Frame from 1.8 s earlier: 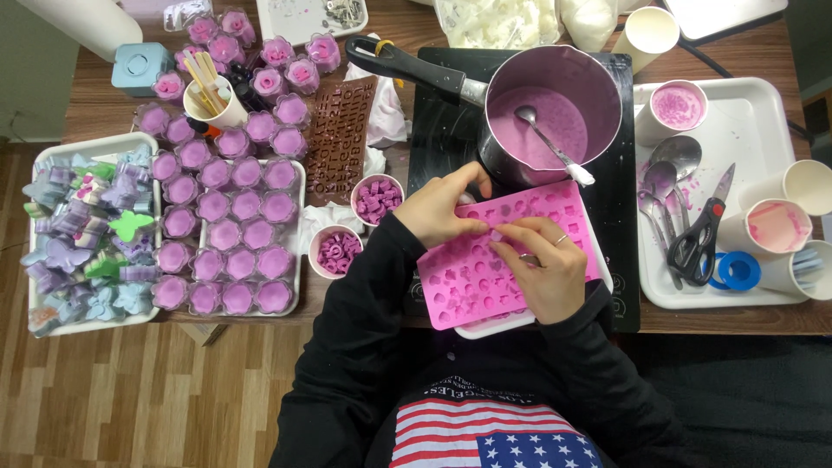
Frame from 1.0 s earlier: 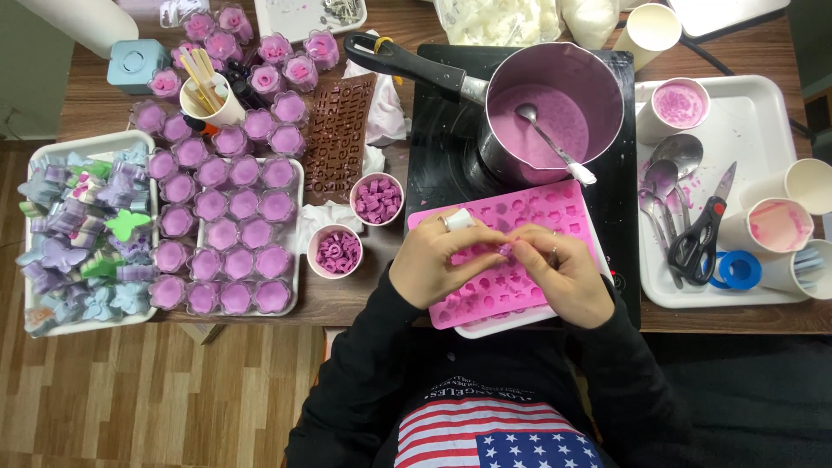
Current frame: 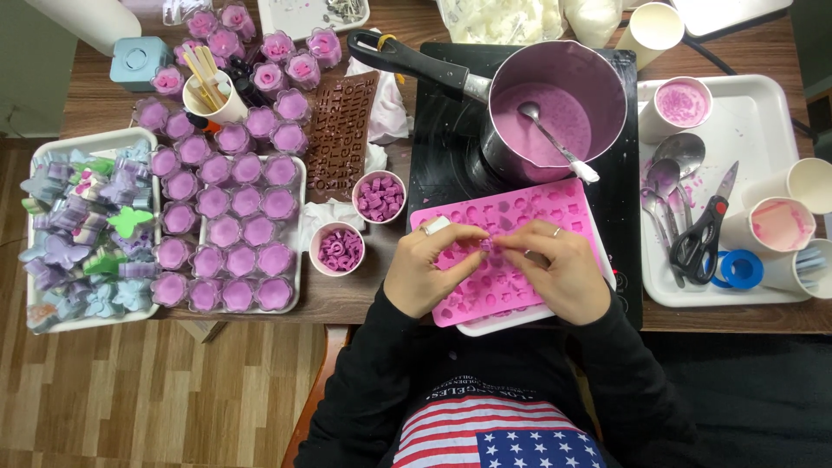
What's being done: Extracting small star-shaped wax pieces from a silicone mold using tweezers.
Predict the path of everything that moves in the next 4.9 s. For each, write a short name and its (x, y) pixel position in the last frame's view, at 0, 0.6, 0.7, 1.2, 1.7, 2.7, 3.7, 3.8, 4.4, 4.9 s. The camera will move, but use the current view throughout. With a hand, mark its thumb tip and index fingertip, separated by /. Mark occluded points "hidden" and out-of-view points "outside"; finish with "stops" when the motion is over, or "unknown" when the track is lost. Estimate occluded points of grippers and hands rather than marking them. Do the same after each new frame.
metal tweezers: (536, 257) (552, 254) (553, 236) (564, 233) (561, 237) (562, 236) (561, 237) (562, 237) (558, 239) (566, 232)
small purple wax piece: (487, 244) (495, 249) (502, 245) (500, 240) (503, 248) (504, 250) (500, 253) (501, 253) (499, 260) (472, 238)
left hand: (481, 255)/(484, 232) (496, 261)/(497, 234) (497, 261)/(498, 232) (492, 264)/(494, 232) (496, 265)/(500, 235) (497, 266)/(503, 238) (494, 262)/(485, 229) (493, 261)/(487, 231) (488, 266)/(495, 252) (469, 246)/(473, 233)
right hand: (507, 258)/(497, 240) (511, 251)/(500, 252) (535, 241)/(514, 239) (577, 224)/(549, 226) (549, 233)/(545, 230) (550, 233)/(545, 231) (549, 234)/(545, 233) (548, 234)/(545, 234) (547, 237)/(544, 235) (547, 230)/(545, 229)

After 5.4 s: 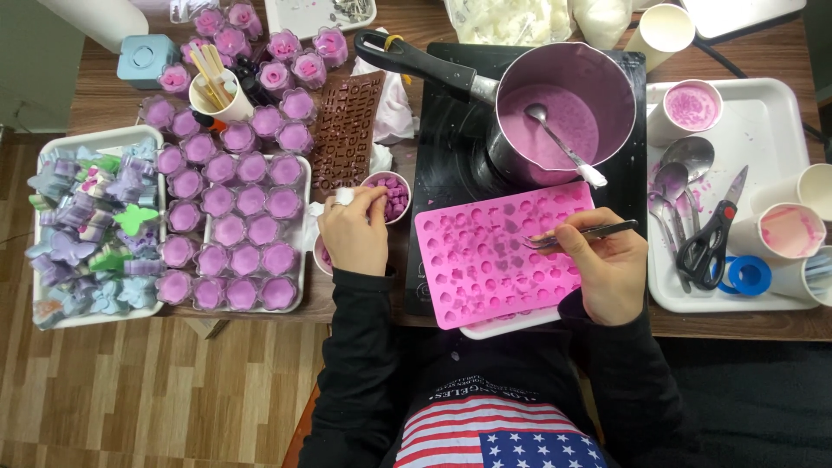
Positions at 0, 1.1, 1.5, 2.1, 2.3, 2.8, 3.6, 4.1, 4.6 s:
metal tweezers: (580, 234) (551, 257) (539, 263) (539, 258) (540, 264) (532, 276) (546, 267) (574, 253) (570, 253)
small purple wax piece: hidden hidden hidden hidden hidden (505, 234) (512, 235) (532, 240) (522, 253)
left hand: (386, 198)/(384, 194) (485, 211)/(478, 194) (482, 218)/(477, 185) (474, 226)/(485, 209) (471, 216)/(480, 203) (475, 229)/(474, 197) (473, 225)/(469, 194) (475, 237)/(458, 187) (519, 271)/(519, 243)
right hand: (560, 231)/(562, 228) (517, 244)/(522, 231) (511, 243)/(517, 228) (518, 234)/(525, 220) (518, 235)/(519, 223) (508, 252)/(506, 225) (512, 244)/(515, 221) (540, 245)/(527, 234) (536, 252)/(524, 245)

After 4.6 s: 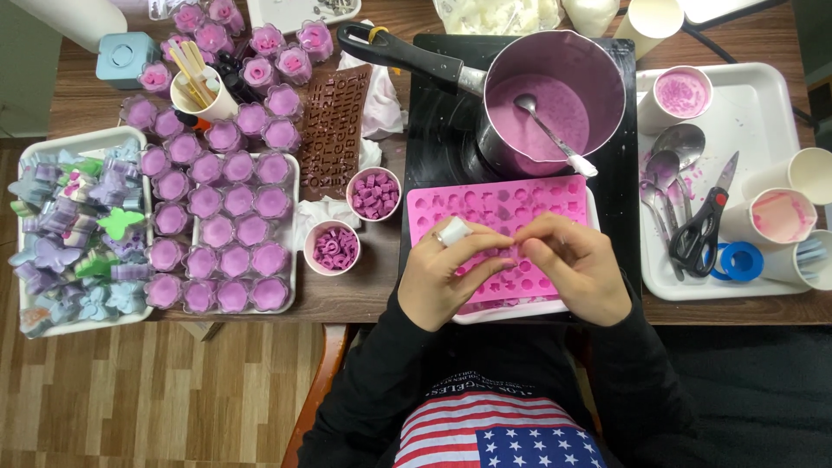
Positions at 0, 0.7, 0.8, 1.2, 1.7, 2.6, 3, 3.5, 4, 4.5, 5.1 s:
metal tweezers: (562, 248) (565, 227) (564, 227) (537, 232) (570, 221) (556, 226) (555, 224) (569, 226) (559, 227) (573, 219) (574, 217)
small purple wax piece: (514, 250) (498, 250) (497, 249) (493, 246) (498, 250) (501, 257) (495, 253) (493, 245) (496, 250) (456, 231) hidden
left hand: (511, 268)/(510, 239) (500, 261)/(487, 224) (498, 259)/(491, 239) (490, 259)/(485, 224) (495, 262)/(492, 230) (491, 268)/(499, 250) (488, 264)/(494, 245) (484, 256)/(485, 235) (493, 263)/(496, 238) (462, 250)/(462, 227) (365, 198)/(359, 184)
right hand: (528, 248)/(516, 242) (564, 225)/(551, 209) (562, 224)/(551, 214) (531, 229)/(523, 217) (581, 215)/(579, 206) (566, 214)/(560, 212) (570, 210)/(563, 211) (574, 218)/(574, 212) (567, 216)/(564, 213) (584, 209)/(581, 202) (571, 211)/(564, 207)

